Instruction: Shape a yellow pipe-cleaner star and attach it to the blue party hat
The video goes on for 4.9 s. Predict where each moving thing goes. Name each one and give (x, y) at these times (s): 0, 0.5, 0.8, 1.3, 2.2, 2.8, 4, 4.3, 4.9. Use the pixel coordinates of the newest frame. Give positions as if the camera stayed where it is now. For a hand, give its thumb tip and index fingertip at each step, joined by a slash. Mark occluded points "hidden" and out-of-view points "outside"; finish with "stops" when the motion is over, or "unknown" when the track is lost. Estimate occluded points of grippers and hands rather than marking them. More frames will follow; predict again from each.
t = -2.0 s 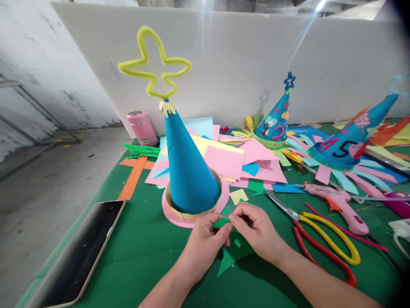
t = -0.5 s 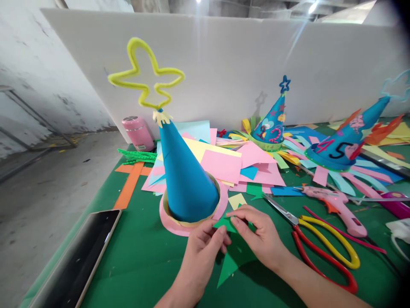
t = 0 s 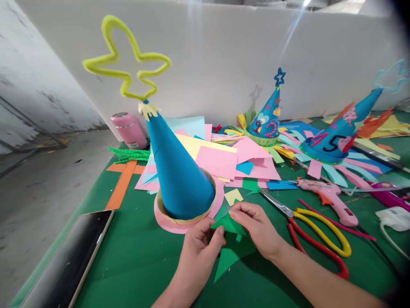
left hand: (226, 227)/(223, 230) (219, 221)/(222, 230) (214, 219)/(224, 228) (224, 230)/(231, 234) (223, 222)/(224, 234) (228, 230)/(226, 227) (228, 230)/(222, 233) stops
right hand: (230, 211)/(236, 225) (229, 213)/(231, 222) (230, 213)/(233, 224) (231, 222)/(230, 229) (229, 215)/(226, 229) (230, 214)/(229, 227) (231, 216)/(230, 231) stops

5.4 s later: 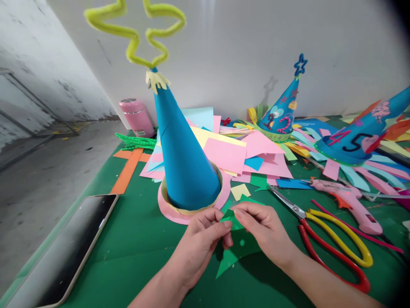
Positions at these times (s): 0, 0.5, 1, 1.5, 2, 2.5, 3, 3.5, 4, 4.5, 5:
small green paper cutout: (231, 217) (229, 221) (230, 216) (230, 216) (231, 217) (230, 217) (233, 219) (231, 216) (233, 213) (229, 212) (228, 209)
left hand: (232, 222)/(227, 231) (238, 226)/(229, 229) (231, 220)/(227, 234) (234, 220)/(230, 237) (231, 218)/(224, 235) (232, 220)/(225, 232) (231, 218)/(223, 231) (232, 219)/(229, 231) (231, 216)/(231, 234) (227, 215)/(221, 233) (218, 204)/(222, 224)
right hand: (236, 212)/(232, 224) (232, 216)/(238, 226) (234, 214)/(243, 227) (233, 214)/(239, 227) (237, 210)/(235, 218) (232, 217)/(234, 223) (236, 211)/(231, 217) (232, 216)/(237, 223) (235, 211)/(241, 223) (229, 211)/(234, 221) (229, 205)/(233, 218)

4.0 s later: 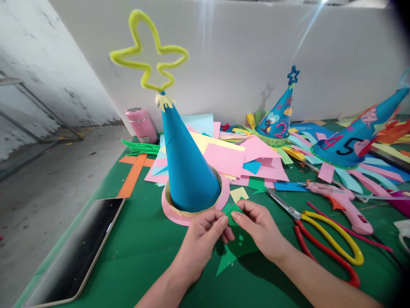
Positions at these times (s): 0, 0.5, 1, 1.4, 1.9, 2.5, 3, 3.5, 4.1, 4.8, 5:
small green paper cutout: (231, 214) (227, 213) (227, 210) (223, 212) (222, 212) (223, 217) (222, 215) (222, 219) stops
left hand: (229, 216)/(230, 233) (226, 215)/(221, 232) (217, 206)/(222, 225) (222, 220)/(217, 237) (221, 215)/(215, 231) (218, 214)/(217, 235) (224, 219)/(223, 238) (217, 218)/(221, 241) (220, 219)/(219, 245) (217, 216)/(215, 238) (218, 218)/(215, 240)
right hand: (233, 212)/(238, 223) (227, 212)/(232, 221) (227, 207)/(231, 218) (225, 211)/(231, 222) (224, 214)/(230, 225) (225, 213)/(229, 223) (224, 215)/(228, 227) (222, 217)/(226, 230) (223, 215)/(226, 225) (226, 211)/(231, 226) (226, 211)/(226, 223)

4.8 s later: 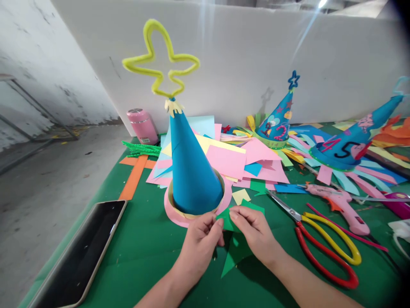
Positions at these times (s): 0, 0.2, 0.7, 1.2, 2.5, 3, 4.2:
left hand: (222, 219)/(220, 241) (222, 220)/(220, 243) (222, 218)/(219, 232) (217, 215)/(213, 229) (222, 223)/(225, 225) (223, 219)/(223, 229) (225, 220)/(224, 236)
right hand: (231, 213)/(235, 228) (231, 213)/(231, 225) (235, 210)/(232, 219) (237, 225)/(229, 218) (228, 225)/(235, 233) (229, 221)/(235, 230) (234, 238)/(228, 237)

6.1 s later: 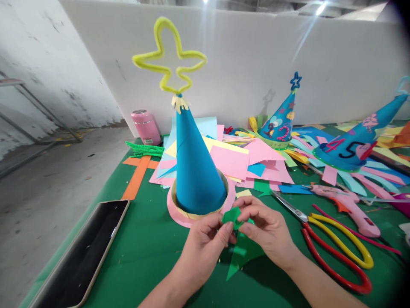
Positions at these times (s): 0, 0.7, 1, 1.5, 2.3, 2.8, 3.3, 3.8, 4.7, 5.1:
left hand: (234, 223)/(237, 236) (239, 227)/(241, 231) (238, 229)/(242, 237) (237, 230)/(240, 244) (239, 231)/(240, 241) (239, 231)/(243, 241) (243, 231)/(243, 240) (244, 233)/(244, 242) (236, 224)/(237, 231) (236, 223)/(238, 232)
right hand: (241, 227)/(240, 225) (241, 219)/(244, 225) (239, 219)/(244, 225) (237, 221)/(241, 223) (235, 220)/(241, 228) (235, 220)/(246, 228) (236, 217)/(243, 227) (235, 217)/(244, 227) (229, 216)/(241, 225) (232, 217)/(234, 222)

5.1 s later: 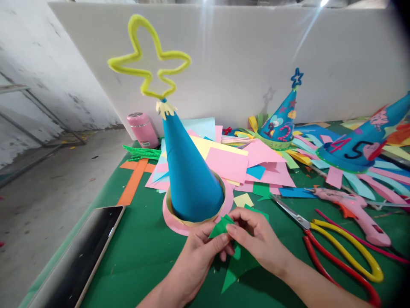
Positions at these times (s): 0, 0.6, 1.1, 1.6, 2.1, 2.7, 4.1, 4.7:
small green paper cutout: (222, 227) (222, 227) (223, 226) (222, 223) (224, 226) (224, 227) (226, 235) (224, 231)
left hand: (231, 233)/(233, 244) (231, 233)/(232, 248) (226, 229)/(232, 242) (223, 226)/(226, 243) (226, 229)/(231, 243) (230, 233)/(234, 247) (236, 245)/(238, 256) (235, 239)/(234, 256)
right hand: (227, 227)/(229, 232) (228, 227)/(226, 224) (231, 229)/(221, 216) (235, 232)/(228, 232) (234, 233)/(229, 231) (230, 229)/(234, 233) (230, 232)/(238, 236) (230, 232)/(233, 229)

